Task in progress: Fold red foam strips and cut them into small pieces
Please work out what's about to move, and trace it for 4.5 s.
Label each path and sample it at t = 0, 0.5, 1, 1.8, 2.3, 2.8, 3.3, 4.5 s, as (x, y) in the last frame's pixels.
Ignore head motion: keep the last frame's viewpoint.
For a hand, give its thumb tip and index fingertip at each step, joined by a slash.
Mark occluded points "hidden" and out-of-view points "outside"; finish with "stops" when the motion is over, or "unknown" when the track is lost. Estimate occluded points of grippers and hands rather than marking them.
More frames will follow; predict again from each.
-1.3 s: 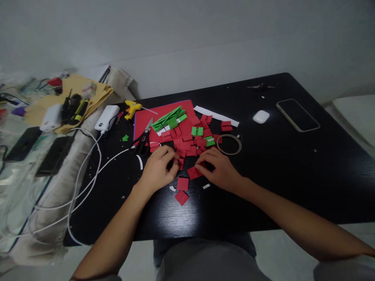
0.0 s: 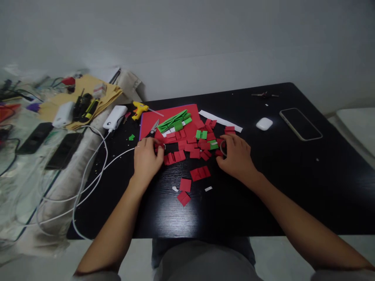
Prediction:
black-handled scissors: (151, 134) (150, 135) (148, 138) (144, 104) (154, 83) (163, 99) (164, 107) (179, 129)
thin white tape roll: (226, 148) (222, 146) (217, 154) (204, 146) (207, 129) (213, 127) (215, 121) (214, 127)
left hand: (160, 146)/(159, 145) (149, 144)/(147, 140) (150, 144)/(145, 141) (148, 123)/(140, 120) (167, 120)/(161, 122) (166, 126)/(158, 129) (165, 132)/(153, 128) (162, 142)/(164, 138)
right hand: (220, 155)/(221, 138) (215, 148)/(218, 133) (215, 145)/(210, 137) (203, 144)/(197, 128) (210, 123)/(202, 108) (212, 128)/(209, 107) (212, 126)/(210, 99) (210, 130)/(203, 107)

